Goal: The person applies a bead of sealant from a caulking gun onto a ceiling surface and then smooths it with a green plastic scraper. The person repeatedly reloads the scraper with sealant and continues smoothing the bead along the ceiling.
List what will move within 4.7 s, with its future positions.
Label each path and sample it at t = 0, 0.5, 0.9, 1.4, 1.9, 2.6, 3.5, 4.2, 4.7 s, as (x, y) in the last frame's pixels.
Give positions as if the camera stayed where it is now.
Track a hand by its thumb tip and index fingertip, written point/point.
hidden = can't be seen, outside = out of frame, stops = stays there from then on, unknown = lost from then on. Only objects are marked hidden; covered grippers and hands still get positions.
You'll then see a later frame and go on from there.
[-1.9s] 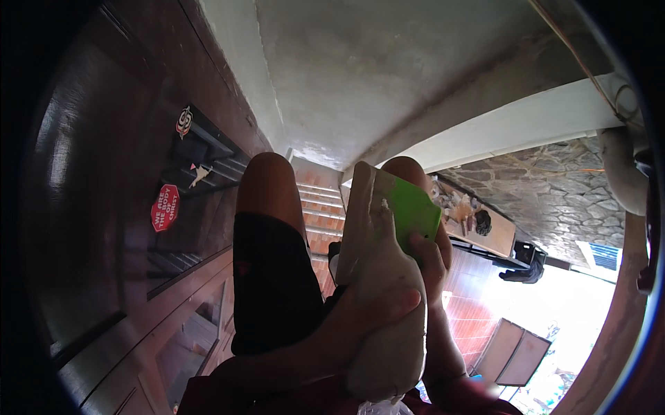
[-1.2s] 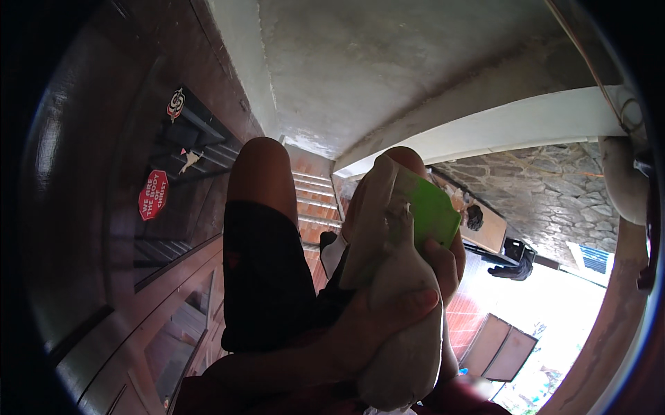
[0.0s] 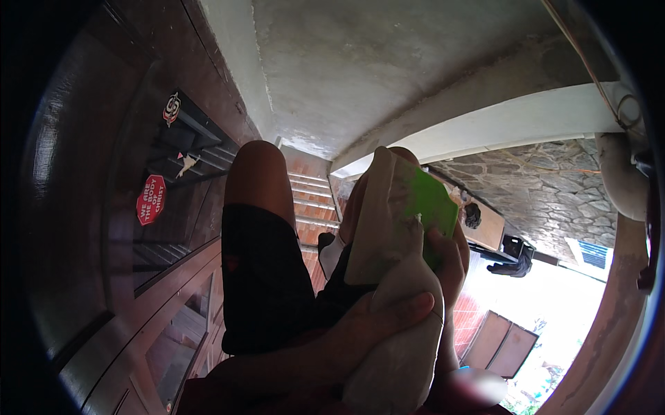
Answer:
green plastic scraper: (403, 210) (412, 207) (414, 209) (412, 207) (410, 218) (391, 230) (368, 278) (400, 211) (466, 111)
plastic piping bag of gray filler: (401, 324) (413, 311) (420, 312) (421, 312) (369, 336) (270, 350) (261, 366) (263, 310) (312, 186)
left hand: (430, 295)/(433, 307) (426, 268)/(446, 281) (431, 263)/(457, 279) (448, 277)/(450, 285) (421, 317)/(409, 326) (361, 341)/(296, 349) (320, 364)/(320, 347) (263, 348)/(296, 307) (300, 142)/(315, 151)
right hand: (435, 232)/(425, 205) (440, 238)/(432, 203) (441, 237)/(435, 204) (448, 230)/(439, 198) (447, 235)/(438, 196) (429, 242)/(408, 201) (393, 255)/(356, 234) (428, 229)/(405, 196) (501, 149)/(489, 123)

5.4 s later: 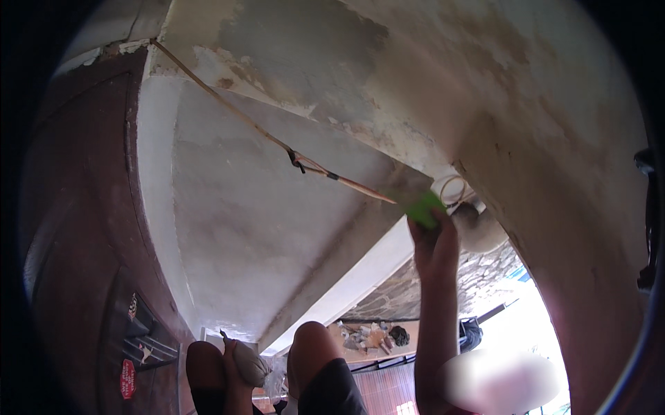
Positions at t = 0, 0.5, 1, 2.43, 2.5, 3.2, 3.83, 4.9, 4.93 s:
green plastic scraper: (418, 201) (429, 145) (372, 87) (404, 117) (400, 117) (450, 160) (402, 129) hidden hidden
right hand: (437, 209)/(429, 197) (429, 138)/(442, 131) (335, 74)/(372, 63) (374, 112)/(405, 96) (361, 109)/(393, 90) (447, 152)/(450, 142) (372, 140)/(395, 111) (400, 164)/(419, 130) (419, 167)/(439, 135)

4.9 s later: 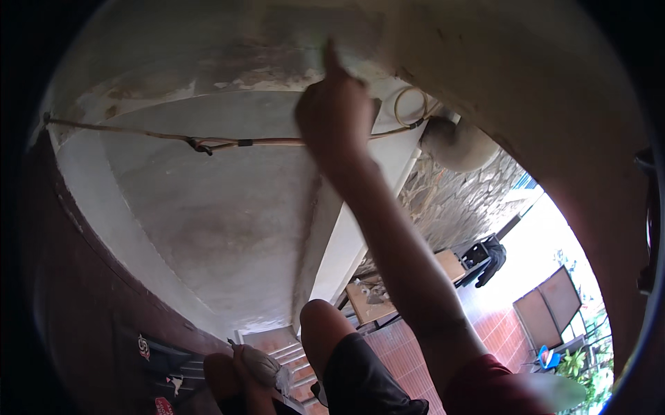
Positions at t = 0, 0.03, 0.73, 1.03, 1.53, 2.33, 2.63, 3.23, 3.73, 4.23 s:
green plastic scraper: hidden hidden (278, 68) (368, 29) (362, 20) (351, 5) (308, 87) (263, 60) (294, 17) (341, 89)
right hand: (313, 95)/(324, 46) (341, 90)/(354, 43) (250, 81)/(263, 41) (335, 45)/(340, 15) (325, 73)/(327, 40) (350, 46)/(348, 8) (307, 117)/(285, 86) (246, 92)/(238, 51) (291, 54)/(265, 23) (376, 89)/(376, 65)

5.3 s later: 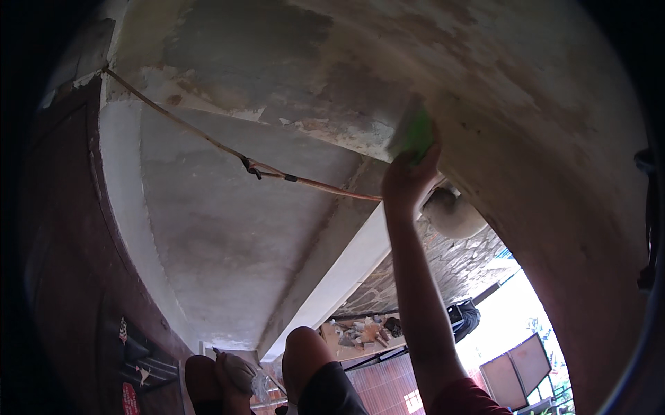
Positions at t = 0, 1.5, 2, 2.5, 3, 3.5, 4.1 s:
green plastic scraper: (412, 133) (363, 156) (356, 140) (394, 108) (358, 271) (298, 396) (313, 400)
plastic piping bag of gray filler: (238, 373) (234, 379) (244, 373) (250, 378) (265, 392) outside outside
left hand: (222, 352)/(230, 357) (203, 350)/(214, 357) (221, 349)/(226, 365) (233, 354)/(249, 361) (267, 382)/(269, 380) outside outside
right hand: (412, 153)/(435, 121) (348, 184)/(342, 162) (342, 170)/(331, 145) (384, 137)/(375, 108) (368, 290)/(377, 271) (313, 388)/(299, 367) (330, 396)/(320, 375)

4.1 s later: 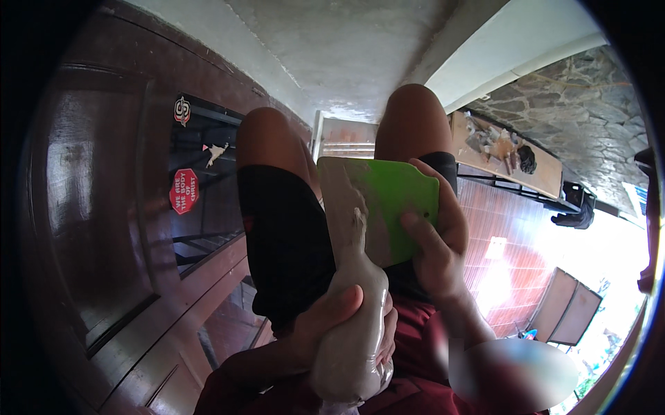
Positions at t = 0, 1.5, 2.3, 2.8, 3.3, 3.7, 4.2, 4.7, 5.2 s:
green plastic scraper: (378, 207) (390, 197) (362, 234) (345, 221) (351, 202) (359, 187) (390, 132) (431, 90) (403, 36)
plastic piping bag of gray filler: (353, 327) (375, 320) (329, 354) (313, 346) (324, 346) (319, 343) (265, 275) (293, 121) (320, 126)
left hand: (344, 286)/(383, 312) (384, 263)/(411, 308) (382, 311)/(388, 331) (358, 308)/(364, 331) (354, 302)/(374, 327) (354, 311)/(361, 322) (248, 283)/(297, 286) (275, 86)/(305, 92) (306, 94)/(325, 98)
right hand: (408, 212)/(412, 164) (423, 214)/(432, 159) (397, 226)/(355, 162) (383, 218)/(355, 147) (402, 194)/(388, 132) (400, 168)/(378, 131) (425, 138)/(417, 105) (460, 111)/(445, 88) (408, 66)/(409, 52)

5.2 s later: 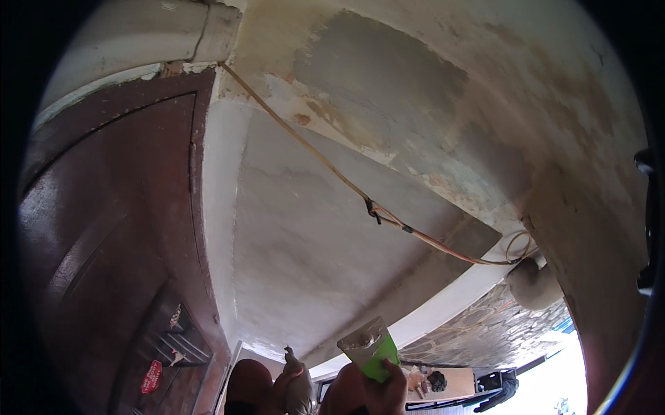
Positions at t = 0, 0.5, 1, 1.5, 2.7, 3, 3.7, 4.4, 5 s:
green plastic scraper: (370, 349) (389, 323) (424, 280) (466, 199) (384, 104) (429, 148) (465, 228) (457, 124) (398, 112)
plastic piping bag of gray filler: (296, 386) (299, 389) (302, 390) (305, 390) (312, 391) (309, 389) (334, 398) (324, 393) (299, 386)
left hand: (291, 364)/(300, 367) (297, 367)/(302, 366) (300, 367)/(302, 366) (301, 366)/(304, 364) (308, 366)/(313, 369) (303, 364)/(307, 366) (333, 372)/(335, 375) (319, 366)/(323, 370) (291, 360)/(296, 364)
right hand: (372, 367)/(371, 357) (412, 336)/(406, 322) (450, 293)/(442, 275) (496, 196)/(483, 190) (343, 101)/(379, 71) (448, 164)/(449, 137) (489, 246)/(486, 218) (423, 127)/(453, 102) (377, 149)/(402, 114)

